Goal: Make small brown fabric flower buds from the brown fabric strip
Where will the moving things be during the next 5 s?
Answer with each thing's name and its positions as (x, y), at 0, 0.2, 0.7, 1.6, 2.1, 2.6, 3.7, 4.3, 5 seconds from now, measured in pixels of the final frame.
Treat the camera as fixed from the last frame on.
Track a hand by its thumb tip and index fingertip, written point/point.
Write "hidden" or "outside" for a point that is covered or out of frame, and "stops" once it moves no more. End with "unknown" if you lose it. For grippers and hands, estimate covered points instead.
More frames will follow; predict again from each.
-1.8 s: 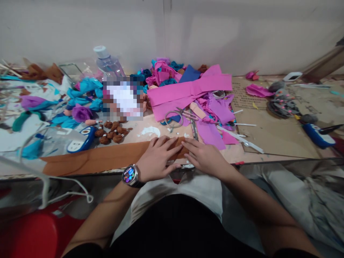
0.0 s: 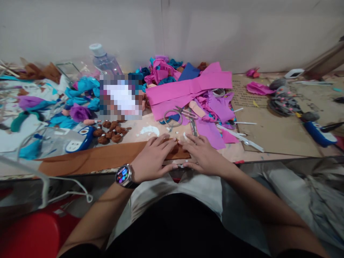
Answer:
long brown fabric strip: (114, 156) (114, 156) (115, 156) (115, 156) (102, 154) (99, 155) (96, 151) (95, 153) (97, 150)
left hand: (178, 165)/(179, 143) (178, 163)/(180, 144) (180, 164)/(181, 145) (179, 165)/(179, 148) (173, 135)/(177, 129) (180, 118)/(180, 112) (173, 116)/(170, 118) (173, 116)/(170, 120) (171, 116)/(172, 117)
right hand: (182, 165)/(180, 148) (182, 164)/(178, 145) (187, 157)/(182, 144) (188, 163)/(189, 157) (183, 142)/(181, 141) (179, 142)/(178, 140) (175, 119)/(177, 121) (176, 118)/(174, 115) (176, 116)/(171, 113)

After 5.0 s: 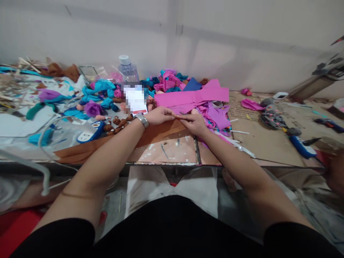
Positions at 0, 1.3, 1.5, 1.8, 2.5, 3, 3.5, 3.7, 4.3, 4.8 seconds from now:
left hand: (176, 119)/(176, 120) (177, 120)/(174, 119) (177, 121)/(174, 120) (179, 119)/(174, 121) (178, 119)/(175, 122) (178, 119)/(174, 121) (178, 119)/(173, 122) (178, 118)/(170, 122) (176, 119)/(173, 121) (176, 120)/(173, 120)
right hand: (180, 120)/(176, 116) (181, 118)/(178, 116) (180, 118)/(178, 115) (181, 118)/(178, 116) (180, 120)/(177, 119) (180, 118)/(179, 120) (178, 119)/(180, 122) (178, 119)/(180, 122) (184, 112)/(181, 121) (179, 118)/(180, 122)

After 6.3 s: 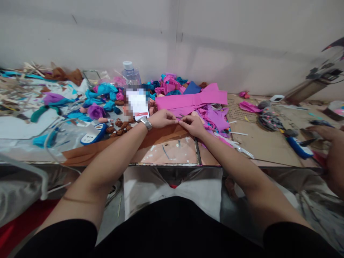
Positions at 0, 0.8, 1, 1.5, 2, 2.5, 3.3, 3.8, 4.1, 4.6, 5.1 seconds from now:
left hand: (179, 122)/(176, 125) (172, 114)/(167, 118) (174, 116)/(173, 117) (178, 121)/(176, 123) (173, 115)/(169, 117) (176, 121)/(175, 123) (176, 120)/(175, 121) (175, 122)/(175, 122) (173, 121)/(171, 121) (174, 120)/(171, 121) (176, 120)/(174, 121)

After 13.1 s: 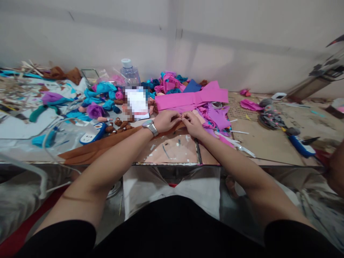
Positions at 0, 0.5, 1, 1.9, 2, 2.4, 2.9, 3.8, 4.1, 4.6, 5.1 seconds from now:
left hand: (180, 119)/(180, 121) (178, 120)/(179, 121) (178, 119)/(177, 121) (179, 119)/(180, 120) (179, 119)/(179, 120) (179, 120)/(179, 121) (179, 120)/(179, 121) (174, 112)/(170, 119) (176, 116)/(175, 117) (176, 112)/(171, 117) (179, 119)/(177, 121)

